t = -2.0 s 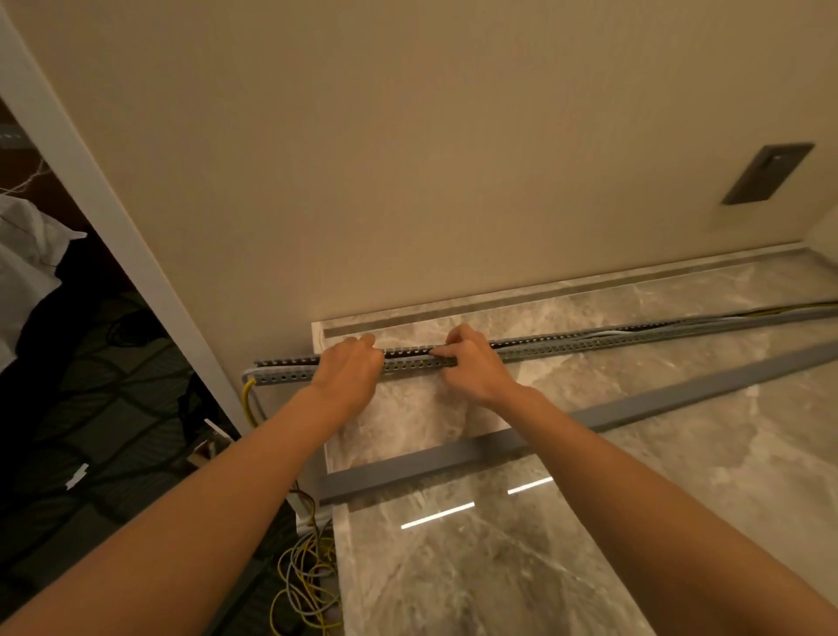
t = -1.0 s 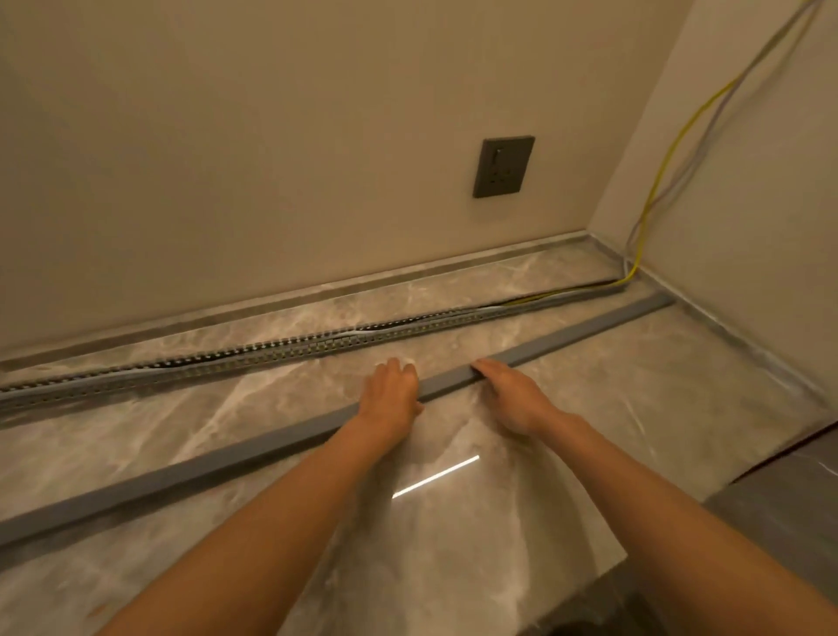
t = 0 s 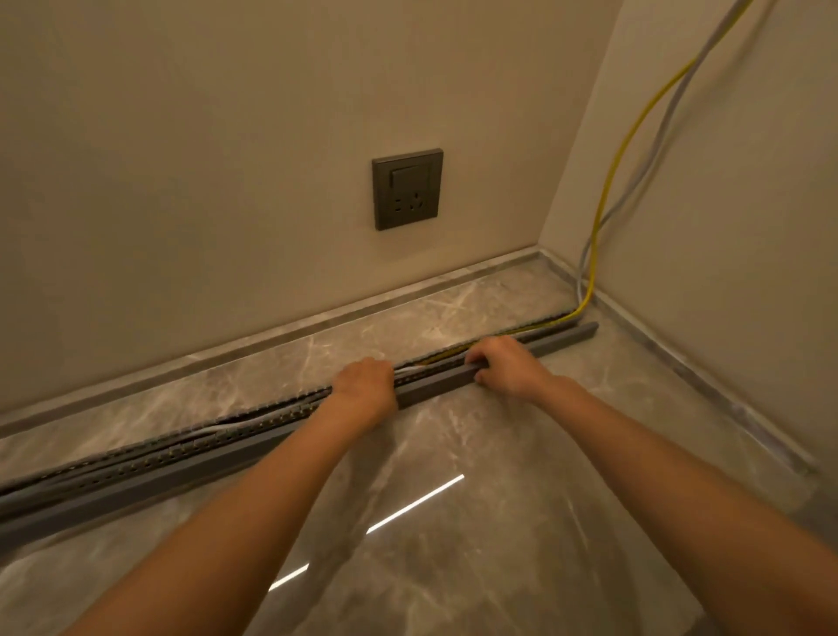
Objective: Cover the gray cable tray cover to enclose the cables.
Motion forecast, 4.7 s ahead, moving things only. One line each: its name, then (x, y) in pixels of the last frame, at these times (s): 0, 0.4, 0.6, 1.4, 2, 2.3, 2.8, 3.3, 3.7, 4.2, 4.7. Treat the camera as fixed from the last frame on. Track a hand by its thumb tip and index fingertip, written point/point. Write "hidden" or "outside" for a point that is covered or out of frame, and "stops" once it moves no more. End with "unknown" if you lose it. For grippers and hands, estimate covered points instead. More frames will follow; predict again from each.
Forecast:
gray slotted cable tray: (275, 416) (315, 398) (326, 395) (339, 390) (347, 385) (349, 383) stops
long gray cable tray cover: (275, 441) (366, 406) (394, 397) (410, 390) (418, 382) (421, 377) stops
left hand: (387, 394)/(385, 374) (518, 345)/(511, 330) (542, 341)/(532, 323) (546, 338)/(532, 321) (551, 324)/(543, 317) (548, 322)/(541, 313) (547, 319)/(541, 312) (552, 321)/(551, 310) (554, 323)/(546, 311) (551, 324)/(546, 312) (547, 325)/(539, 318)
right hand: (478, 374)/(467, 369) (552, 329)/(539, 322) (586, 306)/(563, 300) (586, 330)/(584, 324) (587, 322)/(596, 311) (585, 318)/(588, 310) (583, 316)/(590, 305) (581, 320)/(569, 307) stops

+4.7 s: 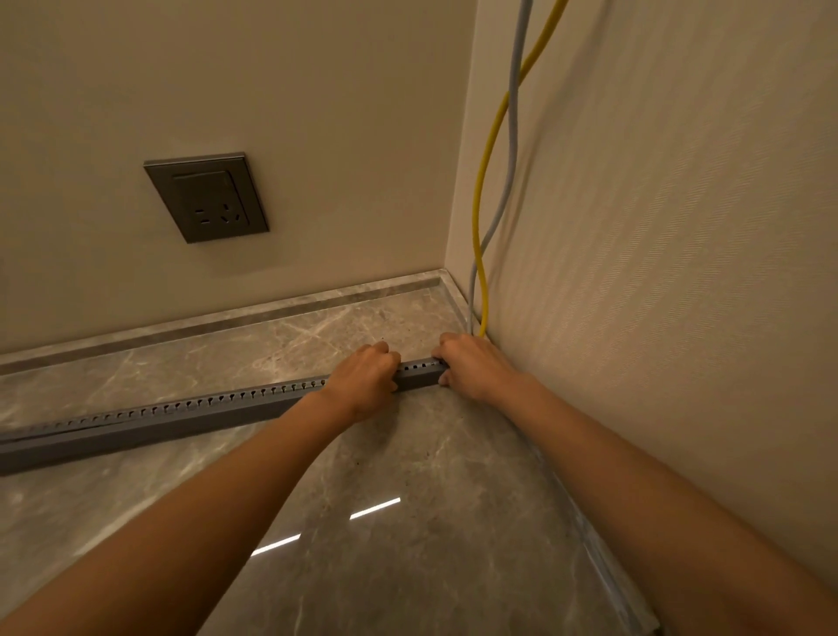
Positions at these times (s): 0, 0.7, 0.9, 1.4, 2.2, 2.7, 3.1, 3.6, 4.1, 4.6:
gray slotted cable tray: (229, 396) (180, 402) (178, 401) (159, 408) (64, 422) (50, 422) outside (2, 437) (29, 432) (61, 428)
long gray cable tray cover: (229, 416) (182, 421) (179, 421) (160, 426) (45, 445) (30, 445) outside outside (20, 454) (63, 447)
left hand: (392, 374)/(394, 362) (327, 388)/(326, 369) (333, 391)/(330, 371) (309, 389)/(306, 378) (205, 410)/(207, 390) (191, 415)/(196, 393) (125, 420)/(134, 402) (142, 430)/(147, 407) (157, 428)/(157, 404) (34, 455)/(43, 427)
right hand: (439, 374)/(438, 359) (363, 386)/(365, 360) (368, 387)/(373, 366) (340, 392)/(351, 378) (237, 402)/(251, 386) (228, 407)/(245, 390) (139, 420)/(159, 402) (173, 433)/(193, 408) (183, 427)/(199, 396) (105, 439)/(135, 411)

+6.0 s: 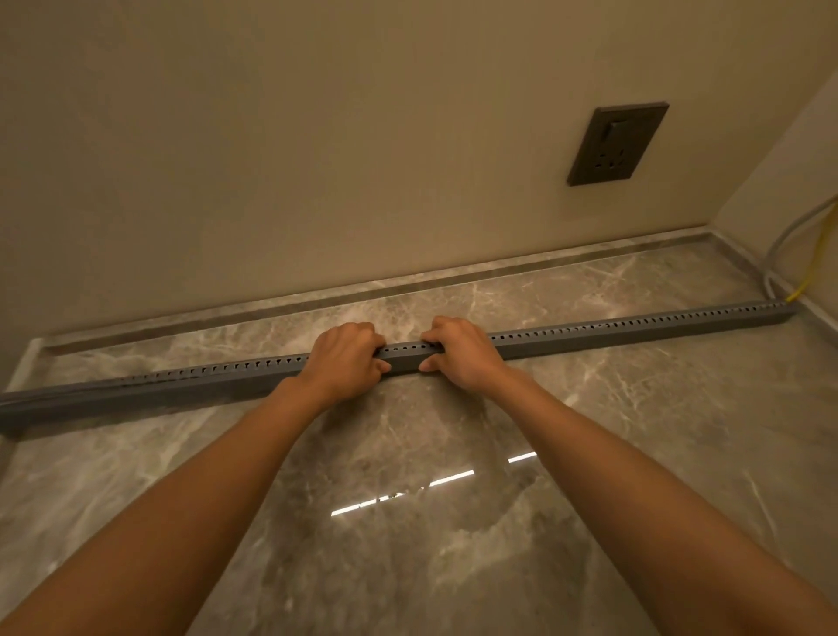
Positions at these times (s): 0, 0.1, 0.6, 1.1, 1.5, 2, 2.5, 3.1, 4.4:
gray slotted cable tray: (409, 346) (410, 348) (439, 343) (429, 343) (369, 352) (358, 355) (307, 358) (281, 359) (269, 359)
long gray cable tray cover: (409, 362) (410, 364) (445, 358) (435, 360) (370, 369) (359, 372) (308, 375) (282, 376) (271, 374)
left hand: (390, 354)/(381, 345) (392, 356)/(384, 345) (312, 373)/(309, 356) (310, 369)/(305, 358) (210, 387)/(214, 364) (215, 380)/(215, 364) (94, 402)/(101, 383) (63, 399)/(74, 372) (40, 423)/(55, 393)
right hand: (417, 362)/(422, 346) (421, 362)/(426, 349) (347, 371)/(358, 362) (339, 370)/(349, 357) (248, 382)/(266, 367) (238, 386)/(256, 369) (125, 400)/(156, 386) (115, 395)/(144, 385) (165, 382)/(148, 367)

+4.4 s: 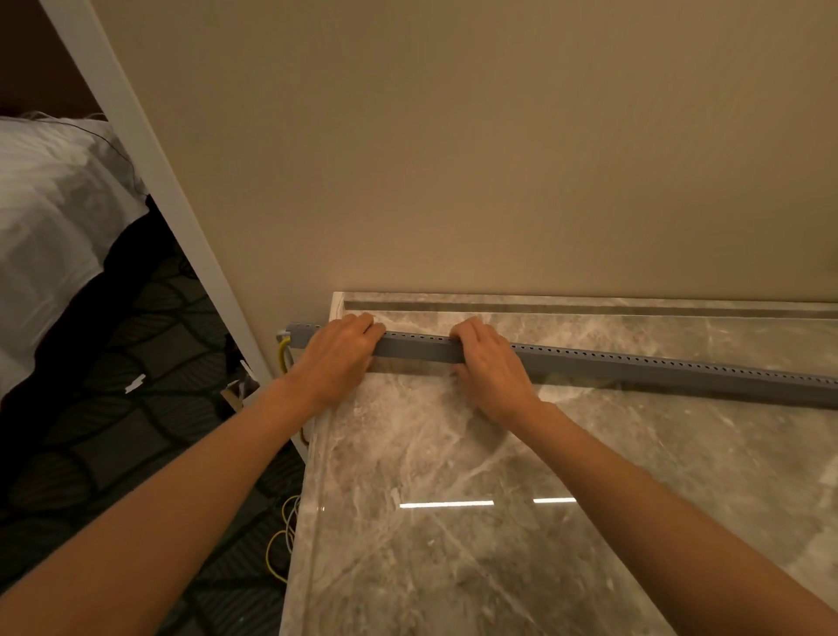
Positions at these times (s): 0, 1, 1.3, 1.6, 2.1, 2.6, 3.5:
gray slotted cable tray: (576, 354) (587, 358) (668, 380) (646, 383) (751, 396) (726, 390) (714, 330)
long gray cable tray cover: (576, 368) (587, 350) (671, 369) (650, 370) (752, 383) (727, 377) (713, 317)
left hand: (357, 366)/(369, 343) (372, 332)/(372, 325) (472, 353)/(471, 340) (619, 370)/(634, 354) (729, 377)/(705, 370) (818, 388)/(794, 371) (765, 327)/(748, 314)
right hand: (462, 354)/(449, 337) (446, 342)/(454, 332) (572, 372)/(567, 349) (666, 415)/(665, 391) (810, 401)/(788, 374) outside outside

